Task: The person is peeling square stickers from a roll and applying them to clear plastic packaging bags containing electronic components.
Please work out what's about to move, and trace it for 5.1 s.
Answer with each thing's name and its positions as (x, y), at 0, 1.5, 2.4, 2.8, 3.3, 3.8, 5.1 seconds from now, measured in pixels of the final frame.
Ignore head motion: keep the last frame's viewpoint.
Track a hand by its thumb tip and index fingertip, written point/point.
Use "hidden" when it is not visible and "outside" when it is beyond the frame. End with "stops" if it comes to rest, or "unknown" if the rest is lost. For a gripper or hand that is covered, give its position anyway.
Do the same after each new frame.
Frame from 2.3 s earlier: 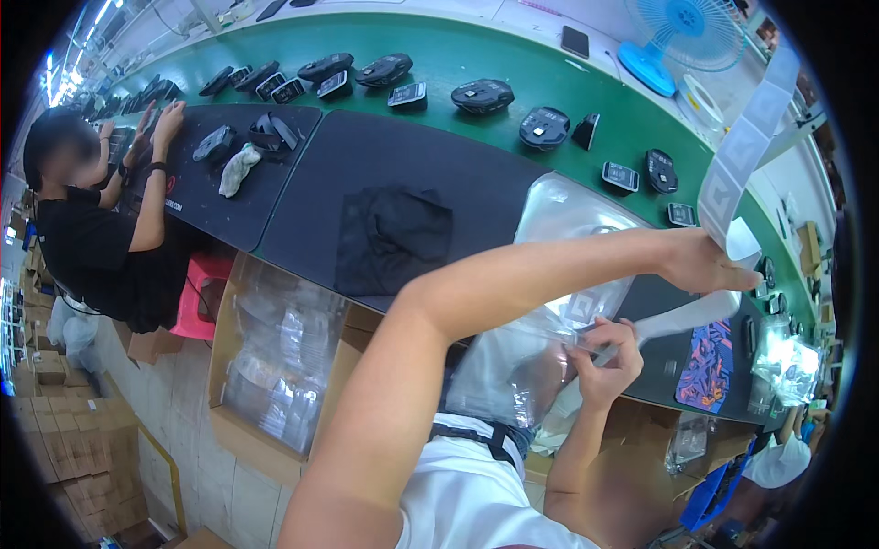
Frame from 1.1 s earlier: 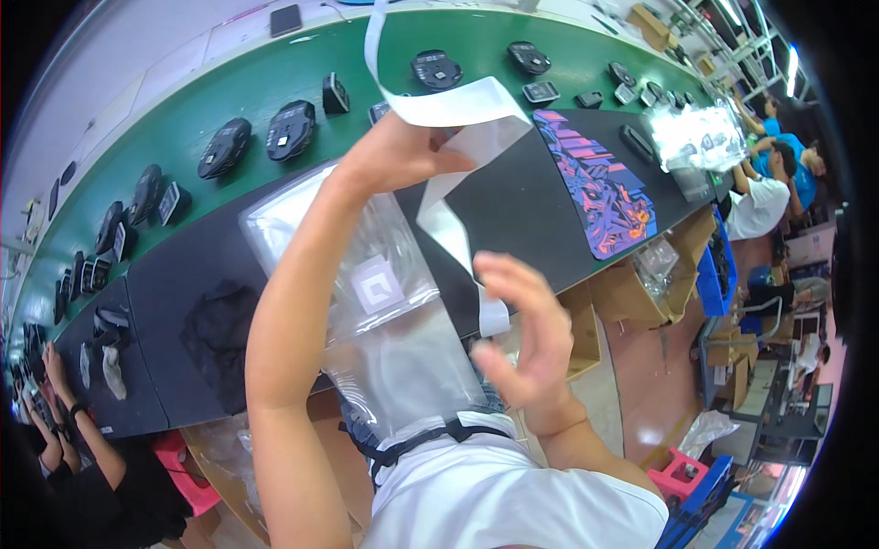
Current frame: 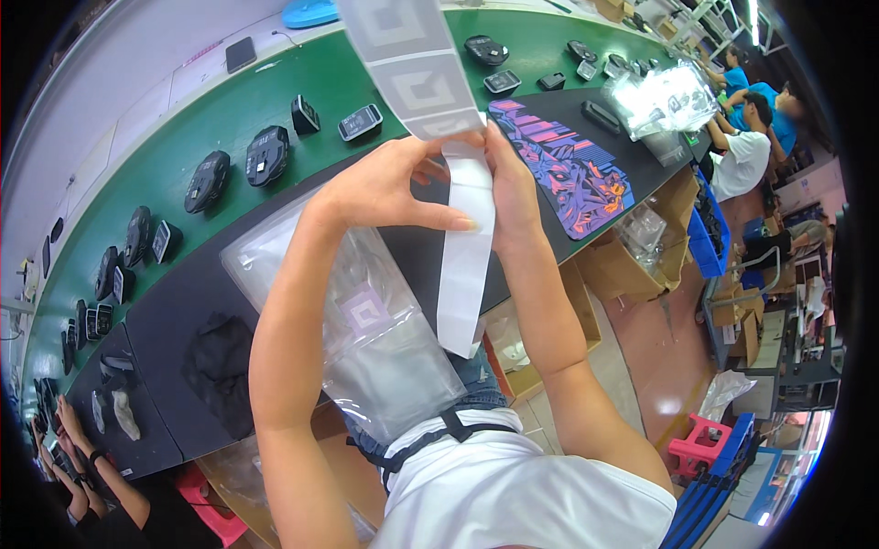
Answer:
long white sticker backing strip: (464, 151) (439, 141) (432, 182) (428, 186) (431, 182) stops
square sticker: hidden (482, 255) (390, 379) (390, 376) (390, 368) (403, 363) (394, 376)
clear plastic clamshell package: (394, 377) (394, 377) (394, 377) (394, 377) (394, 377) (394, 377) (379, 399)
left hand: (468, 226)/(478, 144) (428, 149)/(422, 166) (453, 151)/(422, 161) (459, 164)/(434, 166) (482, 136)/(432, 167) (487, 135)/(445, 158) (446, 147)/(474, 145)
right hand: (497, 116)/(447, 117) (508, 261)/(531, 254) (416, 365)/(420, 357) (416, 364)/(420, 355) (412, 354)/(417, 348) (413, 422)/(394, 370) (423, 392)/(412, 363)

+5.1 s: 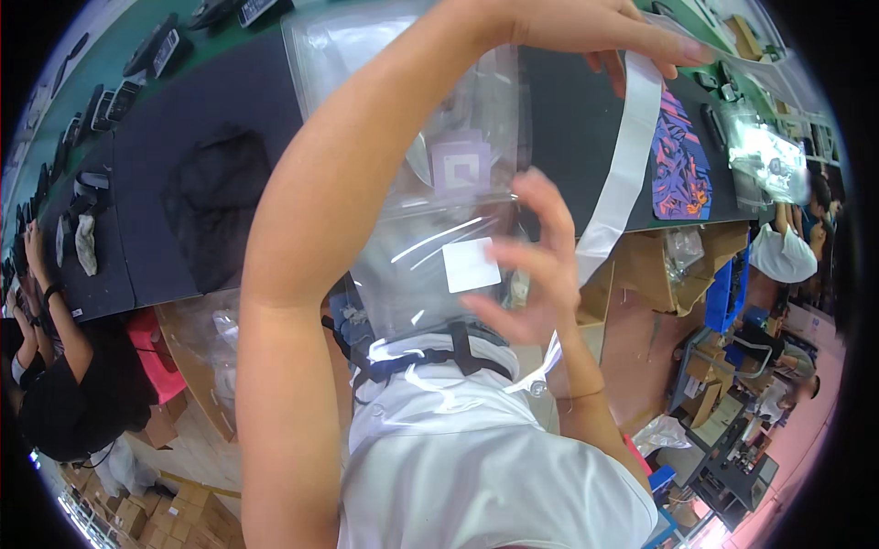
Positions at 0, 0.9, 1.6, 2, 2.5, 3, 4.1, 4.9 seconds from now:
long white sticker backing strip: (641, 71) (691, 143) (619, 95) (628, 103) (634, 113) (665, 113) (654, 95) (652, 79)
square sticker: (471, 265) hidden (463, 173) stops
square sticker: hidden hidden hidden (641, 123) (653, 126) (708, 209) (466, 259) (465, 247)
clear plastic clamshell package: (439, 288) (433, 176) (427, 127) stops
left hand: (724, 58)/(669, 71) (687, 174)/(691, 129) (601, 120)/(648, 77) (607, 132)/(648, 96) (626, 126)/(598, 111) (626, 162)/(652, 93) (627, 97)/(649, 67) (618, 89)/(641, 55)
right hand: (475, 297)/(494, 257) (469, 161)/(495, 138) (642, 159)/(676, 136) (633, 138)/(651, 119) (660, 144)/(670, 138) (697, 227)/(708, 231) (488, 251)/(499, 247) (484, 236)/(500, 228)

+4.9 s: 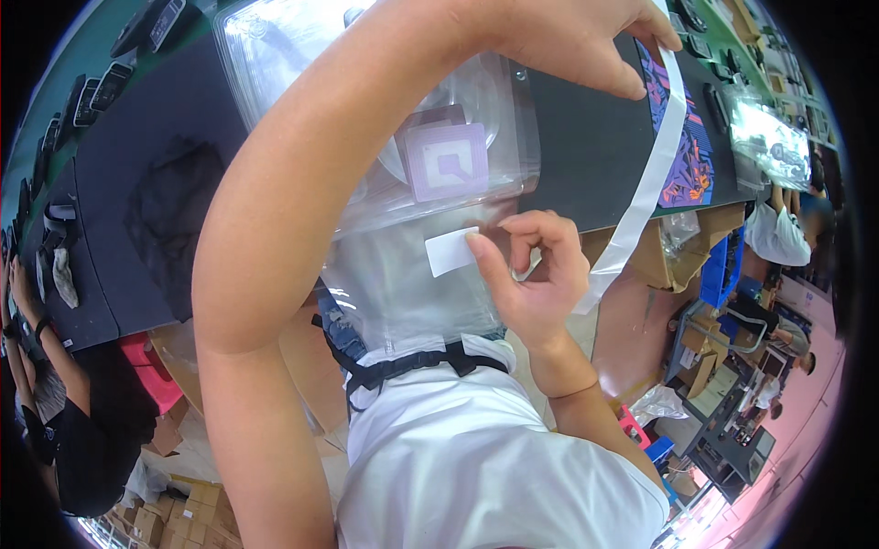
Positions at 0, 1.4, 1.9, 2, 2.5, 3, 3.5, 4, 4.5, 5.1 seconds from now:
long white sticker backing strip: (670, 62) (659, 66) (702, 12) outside hidden (706, 59) (690, 58) (688, 42) (645, 84) (635, 68)
square sticker: (452, 251) (459, 241) (472, 265) (463, 269) (474, 192) (488, 160) (471, 187) stops
clear plastic clamshell package: (415, 277) (429, 288) (430, 292) (421, 293) (419, 140) (398, 131) (385, 132) stops
left hand: (632, 70)/(655, 32) (618, 67)/(650, 35) (677, 32)/outside (686, 14)/outside unknown
right hand: (473, 234)/(491, 226) (506, 350)/(475, 332) (458, 221)/(512, 125) (445, 224)/(514, 122) (460, 177)/(508, 107) (446, 187)/(477, 130) unknown

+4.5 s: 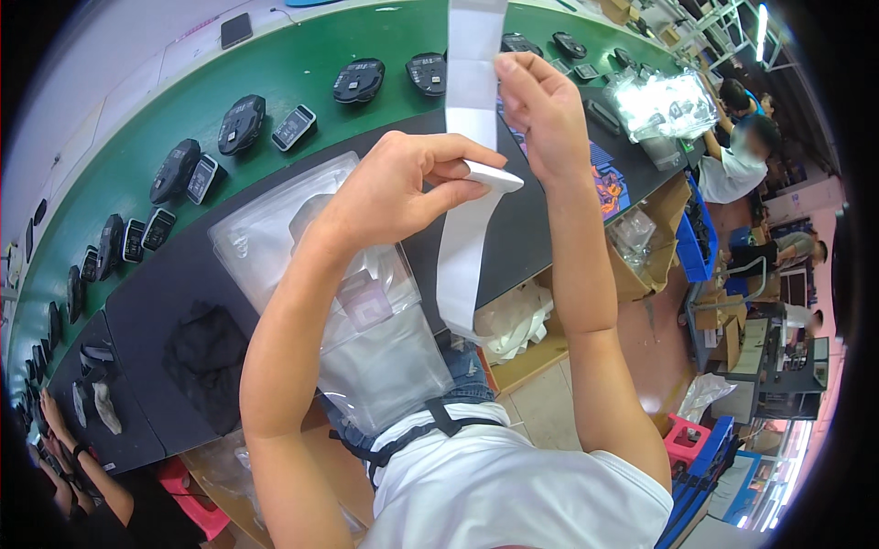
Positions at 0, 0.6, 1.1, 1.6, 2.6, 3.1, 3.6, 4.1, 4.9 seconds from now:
long white sticker backing strip: (483, 172) (468, 167) (478, 204) (481, 198) (487, 200) (506, 185) (494, 129) (501, 149) (458, 88)
square sticker: hidden (488, 178) (416, 388) (402, 365) (393, 350) (400, 346) (419, 329) (411, 329) (400, 325)
left hand: (473, 191)/(493, 164) (477, 195)/(442, 183) (523, 140)/(461, 184) (532, 144)/(457, 185) (518, 156)/(444, 185) (526, 177)/(491, 160) (518, 161)/(501, 147) (523, 177)/(500, 154) (456, 96)/(468, 92)
right hand: (506, 58)/(497, 65) (509, 181)/(526, 170) (423, 373)/(437, 362) (416, 355)/(423, 344) (405, 339)/(417, 332) (404, 381)/(392, 340) (426, 409)/(406, 351) (480, 384)/(430, 372) (396, 312)/(401, 251)

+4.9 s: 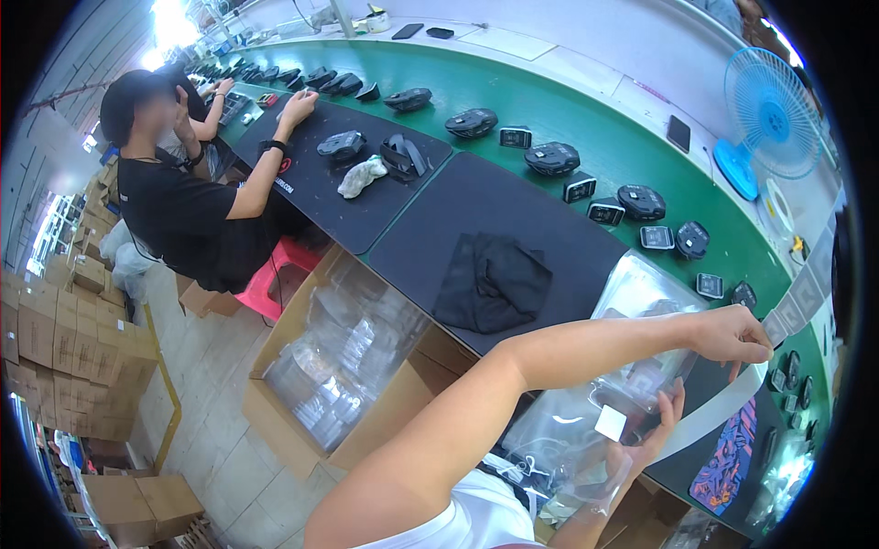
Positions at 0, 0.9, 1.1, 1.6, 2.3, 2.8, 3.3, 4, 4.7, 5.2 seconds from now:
long white sticker backing strip: (762, 354) (771, 420) (746, 348) (740, 342) (730, 379) (747, 378) (745, 387) (746, 385) (745, 379) (748, 374)
square sticker: (611, 423) (621, 390) (622, 383) stops
square sticker: hidden hidden hidden hidden (727, 394) (566, 424) (569, 421) (569, 417) (571, 411) (576, 417)
clear plastic clamshell package: (577, 439) (621, 359) (619, 345) stops
left hand: (761, 358)/(761, 360) (722, 465)/(766, 412) (747, 349)/(752, 335) (721, 364)/(753, 333) (708, 399)/(734, 365) (733, 393)/(751, 350) (729, 398)/(757, 344) (727, 398)/(750, 348) (729, 396)/(754, 346) (731, 392)/(747, 357)
right hand: (610, 414)/(661, 392) (618, 395)/(641, 389) (609, 388)/(641, 378) (727, 391)/(759, 378) (730, 403)/(742, 414) (573, 433)/(586, 437) (579, 425)/(590, 426) (578, 422)/(588, 423) (540, 433)/(580, 404) (516, 458)/(565, 411)

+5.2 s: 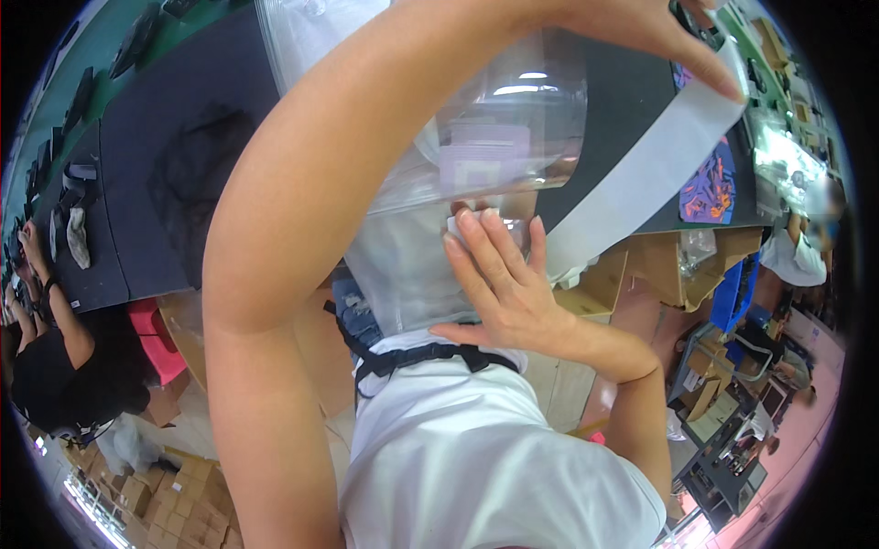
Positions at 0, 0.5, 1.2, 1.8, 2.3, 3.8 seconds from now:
long white sticker backing strip: (728, 69) (730, 67) hidden (796, 95) outside outside
square sticker: (470, 226) (484, 222) (538, 169) hidden hidden hidden
clear plastic clamshell package: (433, 268) (450, 267) (464, 173) (375, 84) (366, 96) (366, 96)
left hand: (718, 109)/(700, 34) (729, 90)/(704, 33) unknown
right hand: (442, 320)/(443, 238) (507, 341)/(480, 314) (463, 198)/(543, 88) (433, 145)/(463, 109) (506, 310)/(560, 186) (609, 70)/(595, 36)

